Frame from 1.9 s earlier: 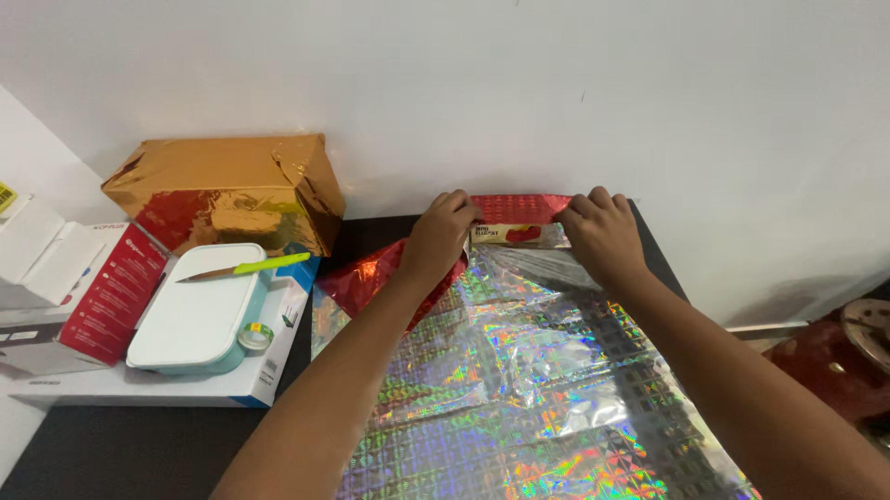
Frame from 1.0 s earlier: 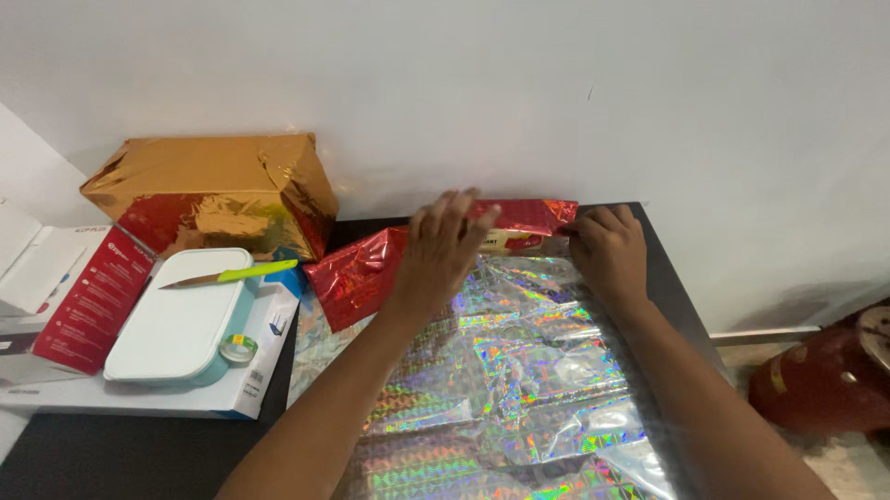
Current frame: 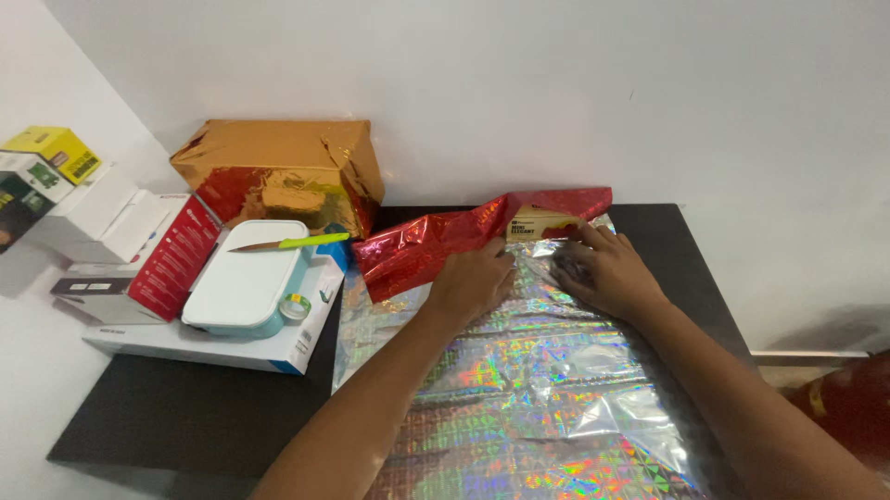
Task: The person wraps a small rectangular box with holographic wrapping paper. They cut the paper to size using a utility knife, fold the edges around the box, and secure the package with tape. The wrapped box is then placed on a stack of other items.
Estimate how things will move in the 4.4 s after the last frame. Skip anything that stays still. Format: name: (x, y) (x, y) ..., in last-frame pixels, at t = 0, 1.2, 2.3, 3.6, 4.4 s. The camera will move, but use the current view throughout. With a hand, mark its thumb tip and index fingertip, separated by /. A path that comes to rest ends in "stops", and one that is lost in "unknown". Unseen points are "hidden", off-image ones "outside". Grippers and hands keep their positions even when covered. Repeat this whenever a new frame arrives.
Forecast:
holographic wrapping paper with red back: (521, 368) (533, 358) (521, 363) (543, 381) (570, 379)
cream Mini Elegant box: (542, 226) (542, 226) (546, 211) (273, 138) (273, 138)
green-handled knife: (291, 243) (357, 228) (611, 209) (603, 227) (631, 292)
left hand: (511, 278)/(503, 268) (505, 315)/(500, 271) (533, 232)/(509, 193) (547, 299)/(548, 266) (515, 248)/(525, 237)
right hand: (557, 274)/(562, 254) (403, 236)/(396, 219) (592, 241)/(579, 232) (601, 264)/(589, 262) (663, 327)/(649, 312)

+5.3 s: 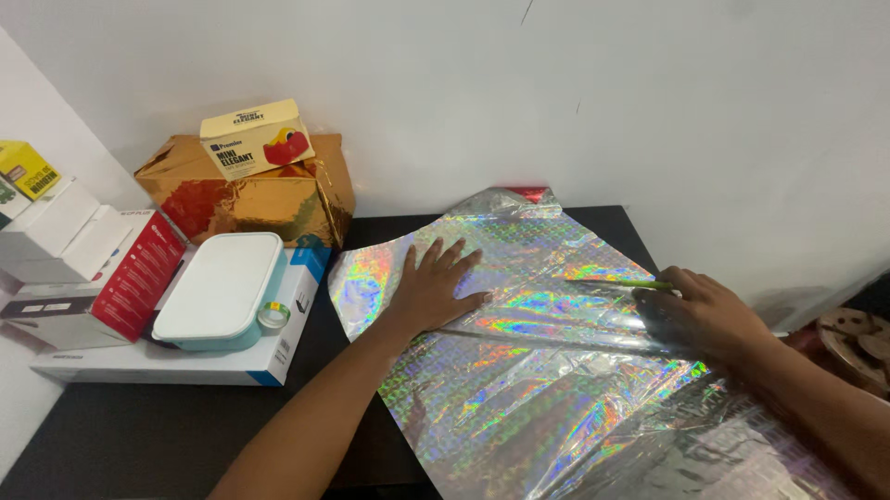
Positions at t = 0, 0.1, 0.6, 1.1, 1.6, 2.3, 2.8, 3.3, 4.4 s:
holographic wrapping paper with red back: (556, 361) (561, 362) (568, 347) (580, 363) (585, 356) (604, 362) (612, 366) (607, 354) (559, 322)
green-handled knife: (633, 283) (628, 281) (598, 212) (554, 247) (504, 253) (581, 260) (561, 261) (558, 221) (443, 255)
left hand: (487, 302)/(477, 251) (485, 307)/(474, 257) (575, 395)/(609, 326) (740, 460)/(754, 400) (608, 389)/(596, 366) (474, 277)/(459, 225) (488, 262)/(450, 225) (436, 246)/(426, 257) (402, 253)/(377, 232)
right hand: (654, 321)/(642, 298) (658, 317)/(641, 294) (625, 246)/(608, 229) (556, 303)/(563, 268) (516, 306)/(507, 260) (567, 313)/(583, 274) (563, 317)/(563, 268) (565, 274)/(561, 232) (466, 263)/(454, 243)

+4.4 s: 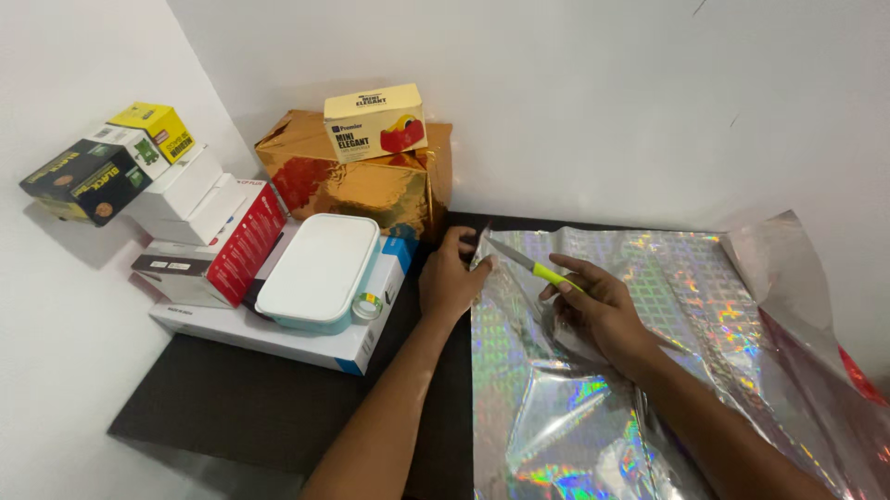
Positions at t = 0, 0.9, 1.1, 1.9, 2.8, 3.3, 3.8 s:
holographic wrapping paper with red back: (667, 368) (665, 371) (666, 370) (653, 354) (668, 365) (687, 375) (641, 376)
green-handled knife: (538, 269) (560, 243) (566, 244) (573, 247) (586, 236) (597, 221) (593, 270)
left hand: (491, 260)/(468, 234) (484, 249)/(476, 242) (489, 254)/(479, 232) (552, 248)/(528, 248) (543, 302)/(538, 271) (535, 307)/(534, 262) (488, 258)/(487, 229)
right hand: (564, 283)/(551, 258) (568, 254)/(566, 271) (572, 257)/(565, 272) (576, 255)/(572, 248) (585, 245)/(584, 239) (600, 227)/(598, 226) (592, 280)/(592, 274)

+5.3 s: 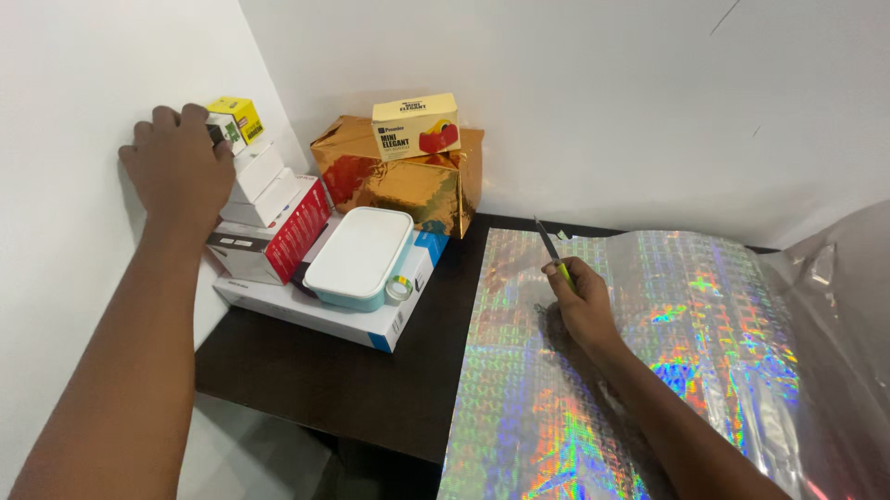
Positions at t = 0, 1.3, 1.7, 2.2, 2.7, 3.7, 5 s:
holographic wrapping paper with red back: (661, 368) (661, 368) (661, 368) (661, 368) (661, 368) (661, 368) (690, 418)
green-handled knife: (558, 261) (560, 261) (559, 260) (559, 258) (585, 253) (681, 266) (853, 320)
red and white camera box: (274, 239) (274, 239) (269, 235) (261, 215) (347, 140) (542, 242) (743, 340)
black and yellow box: (209, 136) (209, 136) (209, 136) (247, 97) (276, 110) (323, 129) (323, 129)
small white box: (254, 169) (254, 169) (254, 169) (265, 135) (284, 147) (325, 174) (325, 174)
small white box: (264, 201) (264, 201) (264, 201) (267, 170) (273, 190) (289, 237) (289, 237)
small yellow box: (239, 118) (239, 118) (239, 118) (290, 118) hidden hidden hidden
left hand: (219, 147)/(196, 120) (383, 296)/(325, 244) (296, 248)/(208, 233) (268, 217)/(198, 165) (357, 222)/(263, 172) (555, 283)/(505, 251) (561, 207)/(595, 172)
right hand: (550, 268)/(547, 275) (553, 270)/(550, 280) (553, 268)/(548, 279) (552, 266)/(548, 277) (576, 261)/(569, 270) (653, 261)/(652, 268) (801, 326)/(779, 324)

